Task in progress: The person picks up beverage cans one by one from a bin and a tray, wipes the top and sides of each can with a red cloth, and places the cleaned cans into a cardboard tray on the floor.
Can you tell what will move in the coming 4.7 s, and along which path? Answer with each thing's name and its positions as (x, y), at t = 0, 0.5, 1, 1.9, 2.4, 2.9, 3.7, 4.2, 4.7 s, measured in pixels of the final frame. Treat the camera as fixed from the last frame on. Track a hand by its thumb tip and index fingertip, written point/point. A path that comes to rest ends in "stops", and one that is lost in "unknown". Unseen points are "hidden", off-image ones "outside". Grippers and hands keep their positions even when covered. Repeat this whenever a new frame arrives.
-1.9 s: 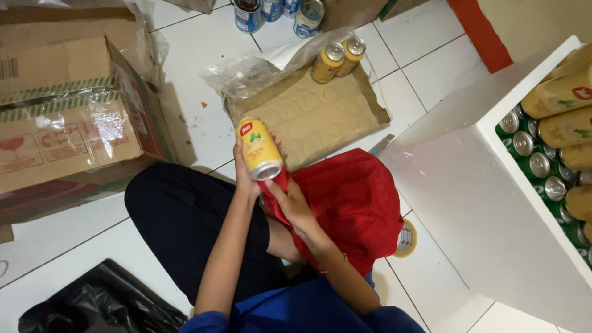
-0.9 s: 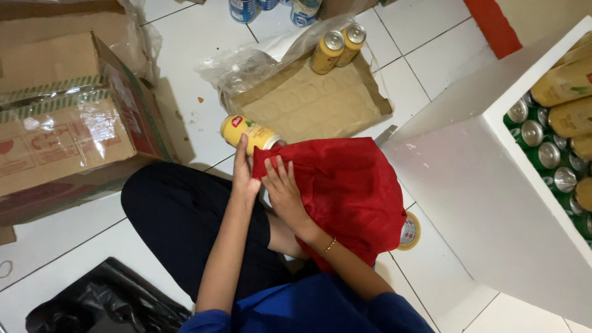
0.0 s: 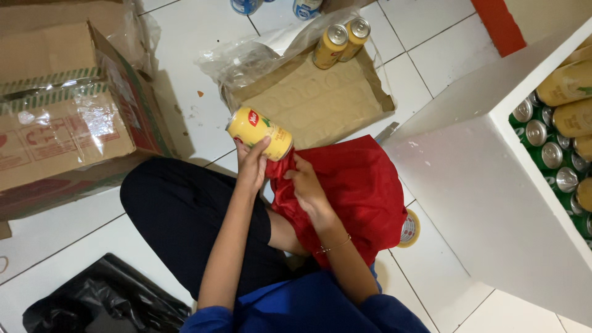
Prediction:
yellow drink can: (260, 133) (255, 133) (251, 133) (250, 134) (256, 136) (270, 158) (291, 162) (303, 164) (286, 151)
left hand: (271, 137)/(246, 119) (263, 134)/(247, 121) (246, 128)/(253, 122) (244, 130)/(250, 122) (257, 137)/(265, 122) (260, 141)/(273, 127) (291, 176)/(307, 157) (305, 187)/(303, 154) (281, 150)/(290, 144)
right hand: (279, 185)/(277, 155) (309, 180)/(304, 161) (278, 176)/(269, 167) (291, 176)/(276, 171) (271, 168)/(268, 155) (287, 171)/(282, 158) (326, 168)/(320, 157) (366, 189)/(372, 175) (322, 197)/(327, 180)

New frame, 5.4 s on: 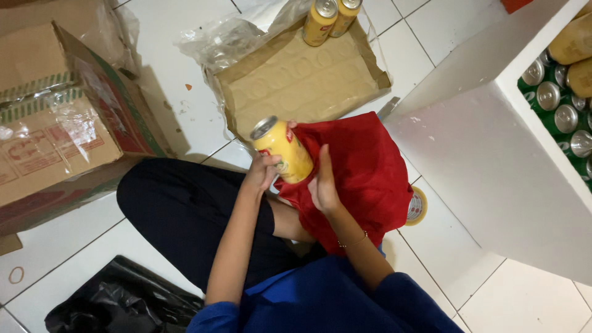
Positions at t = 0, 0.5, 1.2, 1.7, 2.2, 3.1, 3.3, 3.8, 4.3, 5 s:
yellow drink can: (281, 150) (289, 151) (306, 54) (297, 33) (302, 31) stops
yellow drink can: (572, 41) (572, 41) (572, 41) (572, 41) (572, 41) (572, 41) (576, 28) (540, 34) (313, 71) (275, 134)
red cloth: (348, 178) (351, 184) (346, 184) (345, 182) (345, 181) (351, 164) (364, 171) (353, 169) (352, 179) (358, 180)
left hand: (287, 161)/(287, 133) (307, 177)/(291, 130) (311, 82)/(308, 38) (304, 55)/(303, 11) (308, 46)/(302, 1) (564, 30)/outside (571, 54)/outside (567, 63)/outside (353, 87)/(329, 33) (258, 122)/(278, 118)
right hand: (324, 149)/(297, 139) (307, 146)/(298, 155) (283, 176)/(290, 184) (282, 173)/(286, 182) (281, 172)/(290, 184) (282, 161)/(292, 174) (288, 160)/(287, 168) (288, 160)/(276, 150) (294, 174)/(294, 173) (300, 172)/(298, 171)

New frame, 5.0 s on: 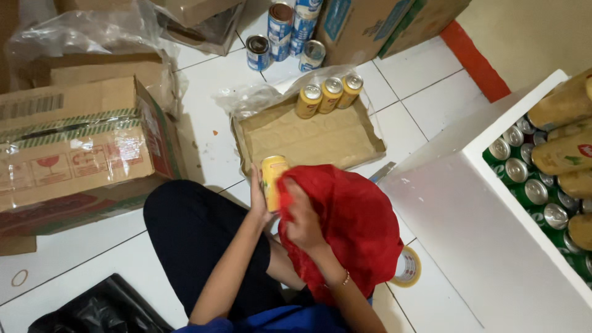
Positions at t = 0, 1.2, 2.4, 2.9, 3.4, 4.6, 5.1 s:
red cloth: (340, 229) (327, 216) (326, 225) (330, 224) (322, 216) (324, 222) (326, 221)
right hand: (289, 216)/(287, 214) (264, 194)/(265, 182) (271, 200)/(281, 185) (279, 180)/(286, 169) (264, 186)/(270, 170) (269, 209)/(281, 184) (281, 176)/(282, 162)

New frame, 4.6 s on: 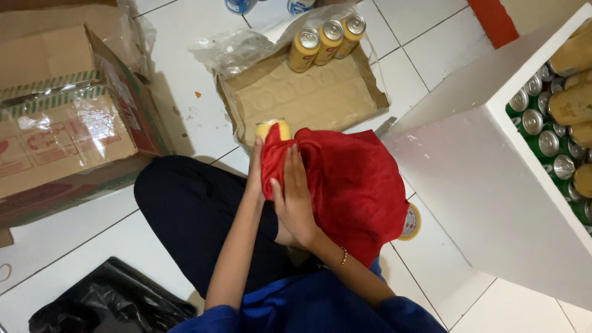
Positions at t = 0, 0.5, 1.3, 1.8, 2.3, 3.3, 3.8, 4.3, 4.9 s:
yellow drink can: (273, 143) (266, 146) (251, 146) (249, 141) stops
left hand: (263, 134)/(277, 134) (252, 133)/(274, 133) (227, 145)/(256, 130) (238, 137)/(257, 131) (247, 135)/(260, 132) (249, 135)/(256, 128) (251, 137)/(256, 129) (243, 134)/(261, 129) (247, 133)/(265, 133)
right hand: (276, 181)/(289, 153) (287, 144)/(285, 126) (276, 150)/(273, 145) (318, 163)/(310, 160) (285, 161)/(281, 142) (283, 179)/(278, 144) (311, 179)/(313, 142) (286, 189)/(273, 167) (288, 178)/(276, 159)

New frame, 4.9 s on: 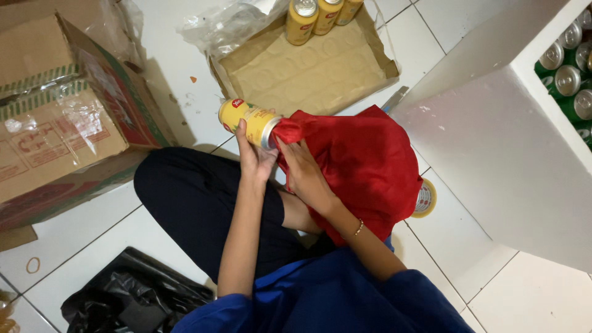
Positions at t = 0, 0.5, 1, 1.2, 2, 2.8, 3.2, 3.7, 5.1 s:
yellow drink can: (250, 123) (249, 124) (253, 125) (252, 124) (287, 136) (282, 133) (270, 93) (277, 41) (281, 26)
left hand: (243, 118)/(262, 116) (242, 117)/(260, 115) (255, 120)/(265, 118) (269, 127)/(250, 121) (296, 157)/(285, 122) (297, 156)/(274, 119) (302, 110)/(264, 79) (304, 55)/(271, 23) (331, 95)/(308, 74)
right hand: (289, 162)/(274, 144) (295, 167)/(281, 140) (295, 179)/(283, 148) (313, 177)/(309, 141) (324, 158)/(316, 117) (345, 162)/(334, 130) (323, 188)/(303, 184) (322, 191)/(301, 186) (315, 190)/(298, 183)

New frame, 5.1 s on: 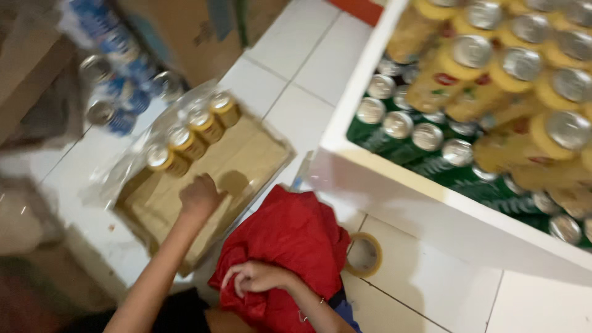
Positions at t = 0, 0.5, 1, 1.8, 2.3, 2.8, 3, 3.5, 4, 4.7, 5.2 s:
yellow drink can: (448, 74) (429, 68) (399, 82) (253, 188) (183, 228) (197, 220) (196, 218) (217, 223) (219, 228) stops
red cloth: (282, 259) (283, 241) (285, 250) (288, 267) (288, 254) (242, 274) (232, 273) (244, 270) (278, 263) (260, 276) (278, 261)
left hand: (232, 194)/(206, 184) (425, 107)/(453, 53) (428, 116)/(473, 41) (265, 247)/(215, 185) (130, 247)/(168, 224) (130, 252)/(169, 233) (151, 253)/(162, 249) (156, 247)/(190, 229) (137, 249)/(177, 226) (136, 252)/(176, 228) (136, 253)/(176, 232)
right hand: (244, 292)/(222, 294) (228, 289)/(214, 285) unknown

